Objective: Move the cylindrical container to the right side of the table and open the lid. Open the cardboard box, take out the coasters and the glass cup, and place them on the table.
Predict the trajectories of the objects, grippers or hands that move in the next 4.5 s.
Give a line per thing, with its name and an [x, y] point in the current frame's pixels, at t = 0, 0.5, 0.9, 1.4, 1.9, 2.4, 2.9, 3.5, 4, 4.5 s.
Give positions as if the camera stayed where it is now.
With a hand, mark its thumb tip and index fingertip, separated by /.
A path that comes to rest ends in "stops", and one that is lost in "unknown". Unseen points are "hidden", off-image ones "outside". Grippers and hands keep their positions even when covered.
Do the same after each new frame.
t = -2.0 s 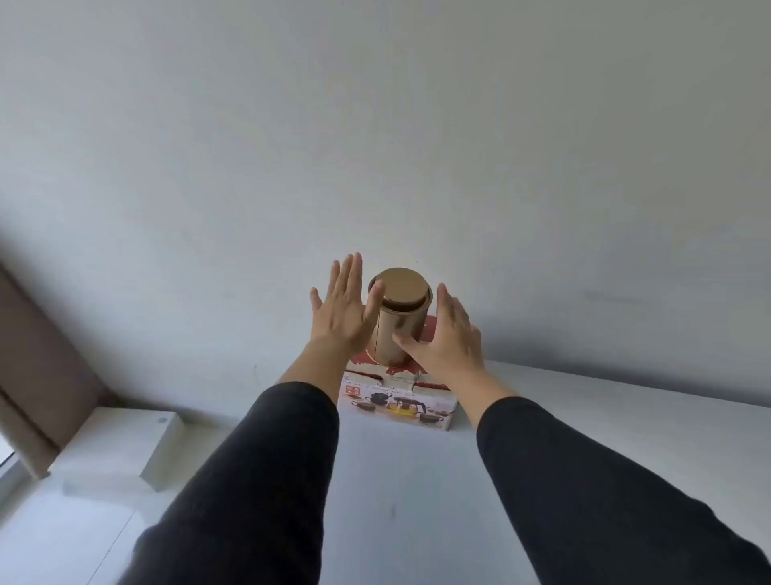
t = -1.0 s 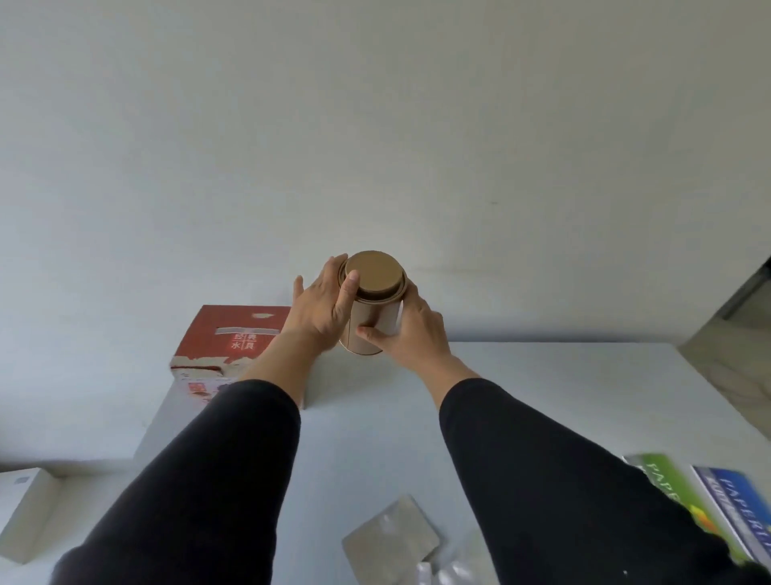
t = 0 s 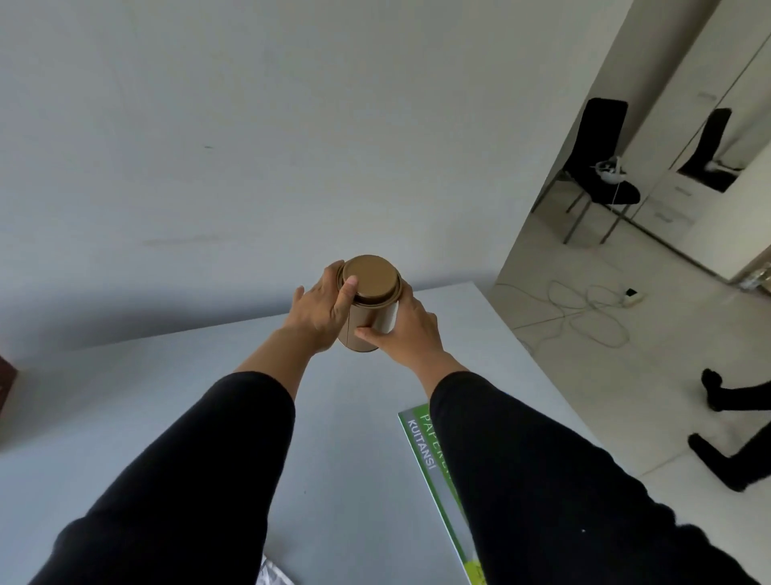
round gold canister lid: [370, 277] [368, 278] [371, 283] [371, 282] [371, 282] [373, 276] [404, 303] [386, 373] [383, 371] [396, 364]
left hand: [353, 275]/[347, 264] [365, 273]/[349, 270] [365, 282]/[352, 273] [393, 312]/[358, 279] [392, 305]/[359, 282] [392, 310]/[361, 287] [373, 376]/[343, 336] [351, 392]/[336, 356] [350, 391]/[335, 353] [249, 379]/[226, 346]
right hand: [358, 327]/[392, 279] [367, 315]/[384, 278] [371, 317]/[386, 283] [375, 279]/[376, 260] [364, 292]/[374, 271] [370, 280]/[377, 269] [393, 309]/[408, 287] [375, 383]/[394, 358] [371, 377]/[392, 344] [301, 358]/[324, 328]

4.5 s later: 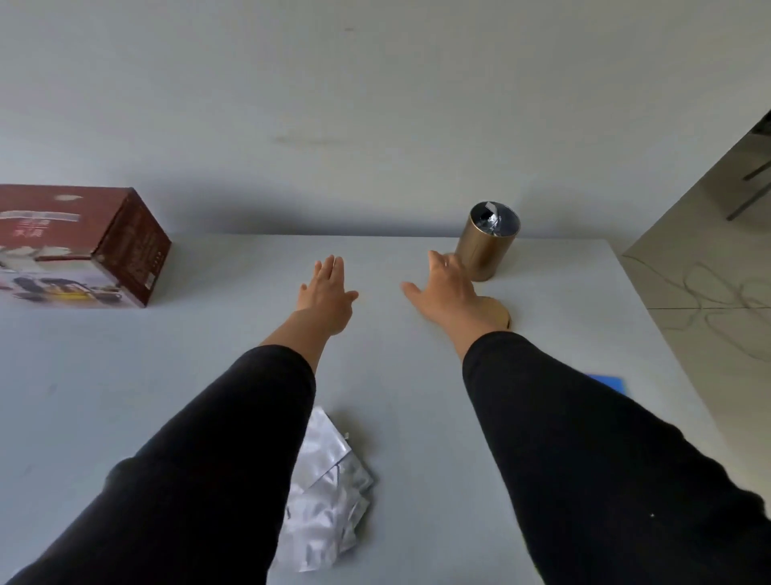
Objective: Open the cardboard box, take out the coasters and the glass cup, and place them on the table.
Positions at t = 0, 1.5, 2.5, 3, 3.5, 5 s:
red printed cardboard box: [78, 245] [45, 241] outside outside outside outside
left hand: [351, 290]/[333, 254] outside outside outside outside outside
right hand: [404, 279]/[431, 254] [68, 223]/[115, 231] outside/[50, 352] outside outside outside

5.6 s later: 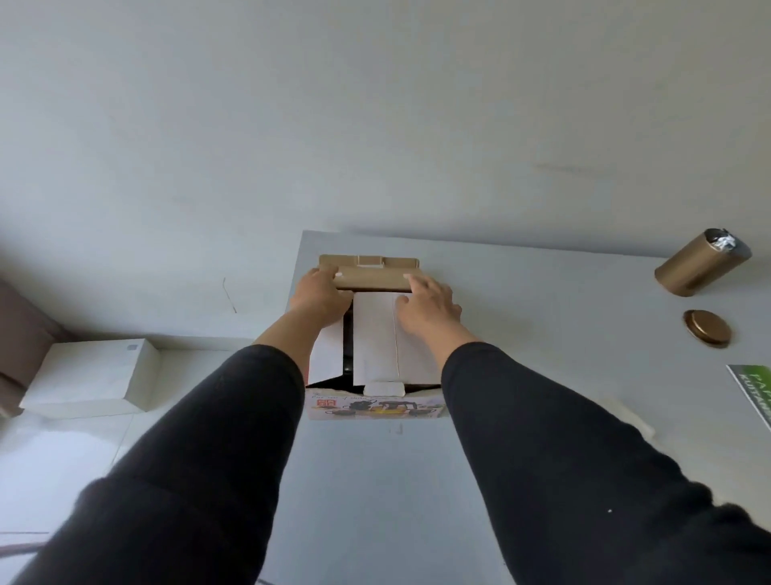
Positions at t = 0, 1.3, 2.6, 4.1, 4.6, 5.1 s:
round wooden coaster: hidden [353, 325] [372, 311] [377, 315] [380, 316] [370, 305]
left hand: [343, 288]/[337, 266] [336, 385]/[323, 383] [350, 303]/[352, 303] [361, 293]/[360, 292] [366, 298]/[364, 295] [366, 297]/[364, 285]
right hand: [407, 295]/[411, 273] [464, 359]/[470, 324] [387, 375]/[410, 324] [389, 375]/[408, 334] [386, 375]/[410, 322] [386, 374]/[414, 317]

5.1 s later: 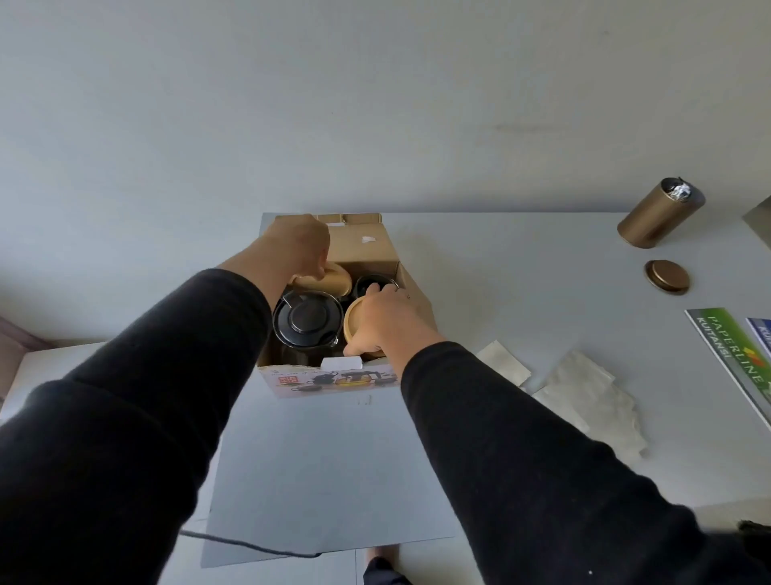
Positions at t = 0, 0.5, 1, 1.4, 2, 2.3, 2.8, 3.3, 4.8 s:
round wooden coaster: [323, 280] [322, 233] [447, 228] [508, 236] [506, 230] [510, 231] [513, 230] [524, 266] [520, 272]
round wooden coaster: [370, 326] [383, 312] [521, 272] [574, 242] [555, 234] [557, 235] [559, 235] [579, 266] [576, 276]
left hand: [320, 272]/[319, 261] [303, 212]/[300, 203] [423, 208]/[433, 191] [489, 224]/[489, 216] [506, 218]/[486, 212] [530, 246]/[500, 211] [529, 243]/[495, 207] [545, 277]/[505, 239] [405, 242]/[390, 230]
right hand: [347, 347]/[373, 289] [359, 341]/[384, 272] [493, 295]/[520, 241] [554, 260]/[569, 222] [545, 252]/[547, 222] [550, 253]/[540, 221] [550, 251]/[553, 210] [562, 279]/[580, 244] [469, 249]/[468, 221]

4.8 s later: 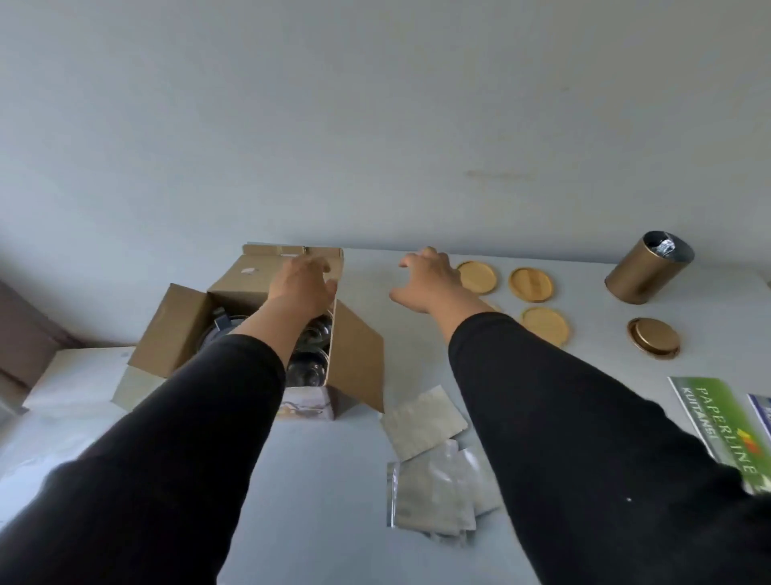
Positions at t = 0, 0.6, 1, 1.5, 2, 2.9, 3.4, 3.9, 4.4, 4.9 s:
glass cup with black handle: [313, 332] [303, 329] [308, 328] [298, 318] [287, 264] [480, 268] stops
glass cup with black handle: [306, 369] [301, 369] [303, 368] [303, 362] [338, 310] [548, 271] [535, 276] stops
left hand: [332, 277]/[325, 265] [287, 313]/[278, 324] [295, 313]/[276, 333] [279, 305]/[265, 314] [259, 246]/[249, 257] [462, 250]/[455, 260] [462, 256]/[455, 265] [462, 253]/[455, 263] [473, 249]/[458, 254] [422, 223]/[408, 230]
right hand: [394, 289]/[403, 261] [312, 350]/[321, 336] [324, 342]/[324, 337] [317, 335]/[314, 341] [363, 283]/[363, 285] [576, 257]/[573, 258] [557, 261]/[552, 265] [549, 260]/[547, 266] [559, 257]/[557, 262] [514, 231]/[508, 228]

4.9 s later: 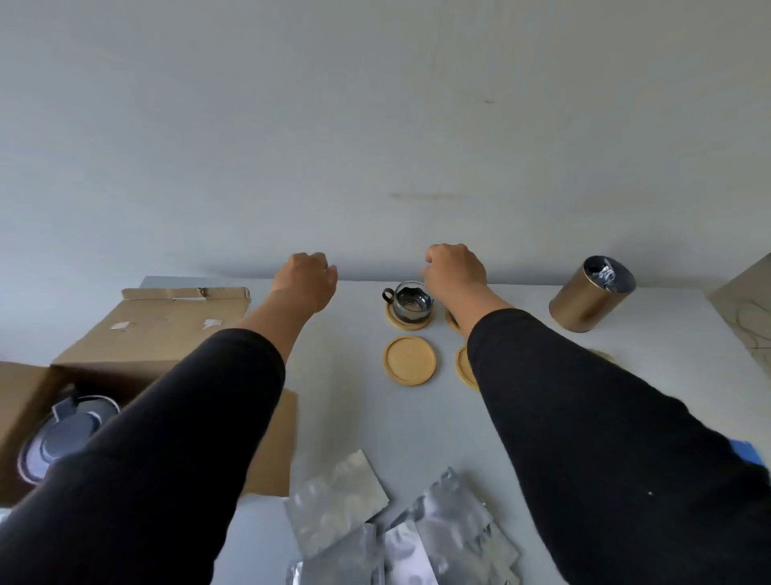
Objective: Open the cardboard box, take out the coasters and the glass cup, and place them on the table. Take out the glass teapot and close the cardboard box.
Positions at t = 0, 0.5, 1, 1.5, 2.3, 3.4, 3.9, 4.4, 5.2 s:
glass cup with black handle: [191, 408] [191, 408] [191, 408] [192, 412] [141, 399] [392, 347] [415, 356] [419, 352] [408, 363]
glass cup with black handle: [179, 465] [179, 465] [179, 465] [174, 469] [142, 462] [473, 361] [489, 360] [489, 358] [500, 359]
left hand: [329, 261]/[319, 266] [124, 353]/[131, 352] [170, 392]/[162, 389] [170, 391]/[169, 392] [138, 368]/[127, 371] [362, 320]/[358, 323] [384, 331]/[380, 338] [386, 330]/[386, 345] [291, 302]/[293, 303]
right hand: [437, 268]/[432, 261] [199, 382]/[207, 378] [198, 422]/[206, 415] [188, 420]/[200, 426] [168, 394]/[174, 380] [514, 345]/[508, 338] [519, 358]/[517, 355] [516, 355]/[516, 354] [425, 307]/[428, 301]

